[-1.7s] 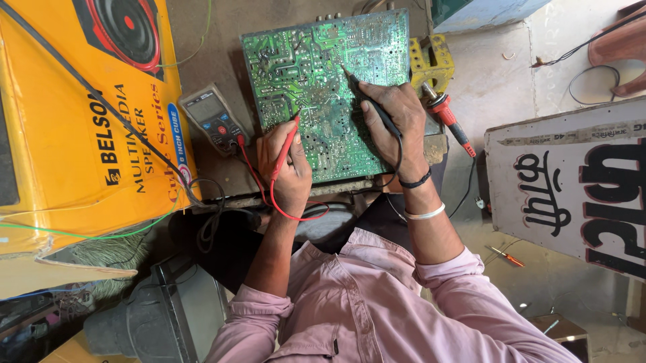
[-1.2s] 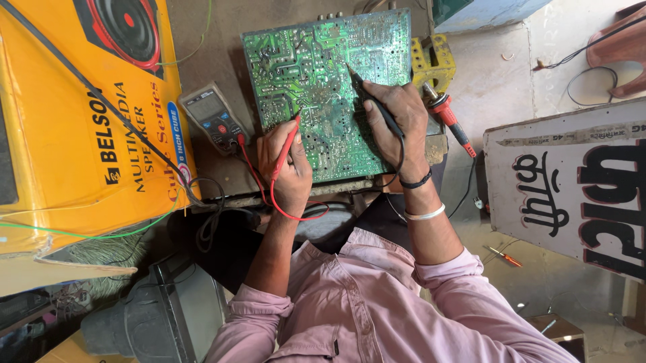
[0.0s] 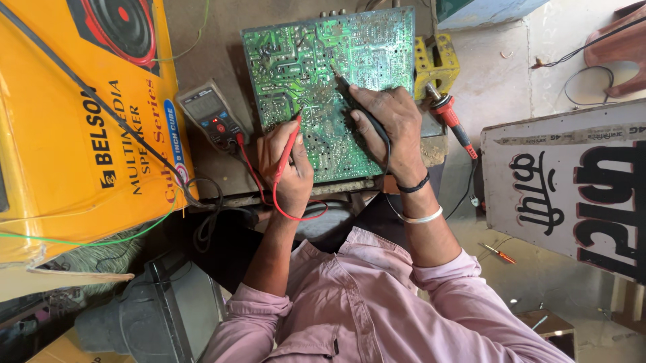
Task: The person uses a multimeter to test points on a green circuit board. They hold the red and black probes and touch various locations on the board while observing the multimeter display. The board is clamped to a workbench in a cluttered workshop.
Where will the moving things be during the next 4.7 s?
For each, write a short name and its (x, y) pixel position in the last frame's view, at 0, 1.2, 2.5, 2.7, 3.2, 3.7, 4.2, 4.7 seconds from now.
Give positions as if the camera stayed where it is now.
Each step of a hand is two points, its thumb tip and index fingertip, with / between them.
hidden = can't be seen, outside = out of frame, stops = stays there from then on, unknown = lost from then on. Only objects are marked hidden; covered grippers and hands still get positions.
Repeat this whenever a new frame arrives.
red multimeter probe: (288, 147) (287, 147) (270, 184) (267, 172) (297, 196) (282, 195) (273, 181) (275, 182)
black multimeter probe: (364, 108) (404, 121) (396, 169) (384, 158) (356, 202) (378, 183) (373, 186) (367, 188)
green circuit board: (332, 97) (332, 97) (326, 105) (319, 98) (314, 91) stops
left hand: (298, 133)/(294, 122) (298, 132)/(294, 121) (283, 181)/(277, 169) (281, 169)/(275, 156) (309, 181)/(293, 175) (293, 176)/(281, 168) (284, 162)/(273, 152) (283, 162)/(271, 154)
right hand: (354, 112)/(355, 88) (397, 119)/(395, 92) (361, 162)/(388, 142) (353, 149)/(379, 127) (333, 175)/(330, 161) (363, 163)/(373, 159) (357, 166)/(367, 160) (350, 167)/(360, 163)

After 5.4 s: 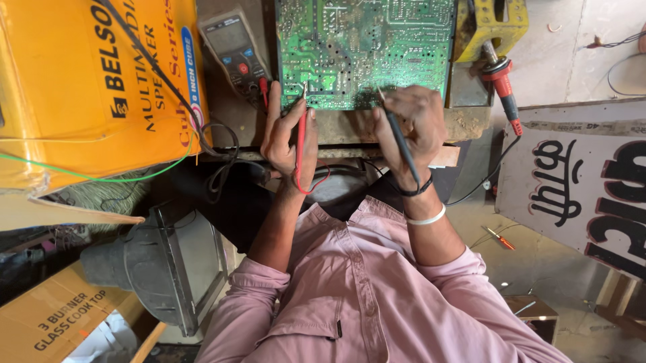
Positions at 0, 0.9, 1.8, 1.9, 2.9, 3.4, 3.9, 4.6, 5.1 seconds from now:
black multimeter probe: (399, 136) (432, 107) (413, 99) (412, 98) (416, 99) (417, 100) (414, 100) (433, 109) (416, 92)
right hand: (377, 108)/(389, 106) (407, 81)/(414, 76) (389, 80)/(397, 67) (388, 81)/(402, 59) (387, 81)/(401, 70) (387, 79)/(401, 70) (389, 80)/(401, 73) (452, 89)/(415, 78) (401, 77)/(412, 76)

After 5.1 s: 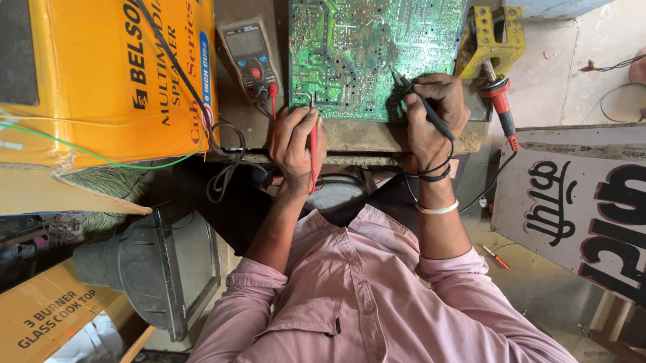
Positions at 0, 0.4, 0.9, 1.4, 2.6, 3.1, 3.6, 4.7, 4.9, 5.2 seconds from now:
black multimeter probe: (424, 106) (422, 106) (420, 106) (419, 100) (420, 91) stops
right hand: (411, 91)/(421, 90) (411, 96)/(419, 93) (411, 99)/(417, 94) (413, 95)/(420, 83) (413, 90)/(418, 78) stops

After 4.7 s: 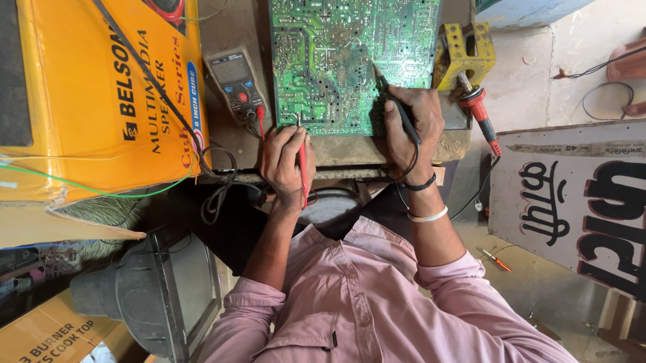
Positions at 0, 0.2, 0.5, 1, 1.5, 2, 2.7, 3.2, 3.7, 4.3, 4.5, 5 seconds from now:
black multimeter probe: (398, 107) (398, 107) (396, 107) (396, 107) (397, 107) (428, 115) (421, 110) (403, 100) (402, 98) (402, 98) (401, 98) (407, 93)
right hand: (391, 102)/(395, 93) (390, 102)/(394, 93) (390, 103)/(394, 93) (391, 103)/(394, 92) (391, 103)/(395, 93) (420, 99)/(426, 91) (414, 100)/(426, 103) (403, 101)/(406, 94) (402, 100)/(406, 92) (400, 100)/(404, 92) (400, 101)/(404, 92) (406, 96)/(411, 87)

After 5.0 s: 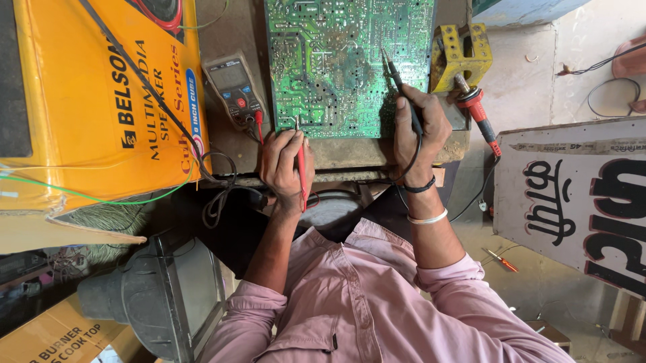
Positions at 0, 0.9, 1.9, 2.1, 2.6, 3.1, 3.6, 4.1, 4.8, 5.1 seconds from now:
black multimeter probe: (404, 95) (401, 95) (403, 100) (403, 99) (399, 97) (398, 95) (397, 93) (406, 99) (358, 84) (348, 91)
right hand: (403, 98)/(408, 89) (399, 99)/(403, 89) (402, 102)/(405, 96) (401, 102)/(405, 97) (396, 101)/(401, 89) (395, 101)/(399, 88) (393, 100)/(397, 85) (401, 101)/(406, 87) (352, 87)/(358, 72) (343, 96)/(344, 81)

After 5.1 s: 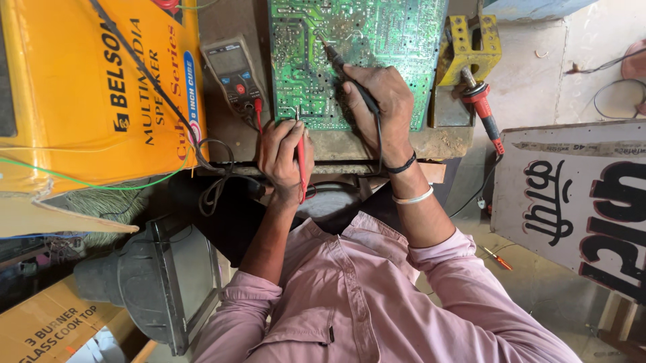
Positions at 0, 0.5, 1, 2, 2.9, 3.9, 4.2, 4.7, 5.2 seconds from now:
black multimeter probe: (352, 81) (350, 80) (345, 77) (348, 64) (343, 67) (337, 70) (338, 70) (382, 62) (372, 50)
right hand: (347, 86)/(348, 70) (345, 84)/(347, 70) (341, 85)/(341, 67) (349, 80)/(348, 48) (345, 83)/(340, 53) (343, 82)/(336, 51) (344, 82)/(336, 51) (372, 73)/(387, 41) (368, 70)/(379, 32)

